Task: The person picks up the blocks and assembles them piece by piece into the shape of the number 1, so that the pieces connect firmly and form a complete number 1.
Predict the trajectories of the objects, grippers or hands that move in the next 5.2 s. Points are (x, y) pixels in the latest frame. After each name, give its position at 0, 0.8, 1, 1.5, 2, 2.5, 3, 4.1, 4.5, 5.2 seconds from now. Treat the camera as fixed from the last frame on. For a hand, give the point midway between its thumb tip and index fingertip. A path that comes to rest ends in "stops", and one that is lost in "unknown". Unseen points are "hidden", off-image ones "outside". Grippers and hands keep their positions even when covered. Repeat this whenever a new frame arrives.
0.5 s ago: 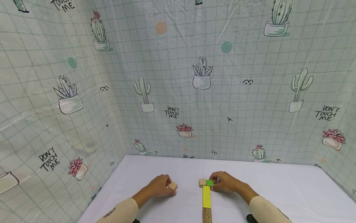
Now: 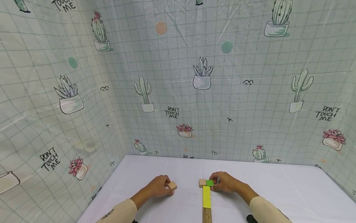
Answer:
small plain wooden cube: (172, 185) (172, 185) (172, 185) (172, 185) (173, 185) (176, 185) (178, 185) (184, 185) (186, 185) (190, 185)
left hand: (173, 187) (173, 187) (173, 187) (173, 187) (174, 187) (177, 187) (179, 186) (185, 186) (187, 186) (190, 186)

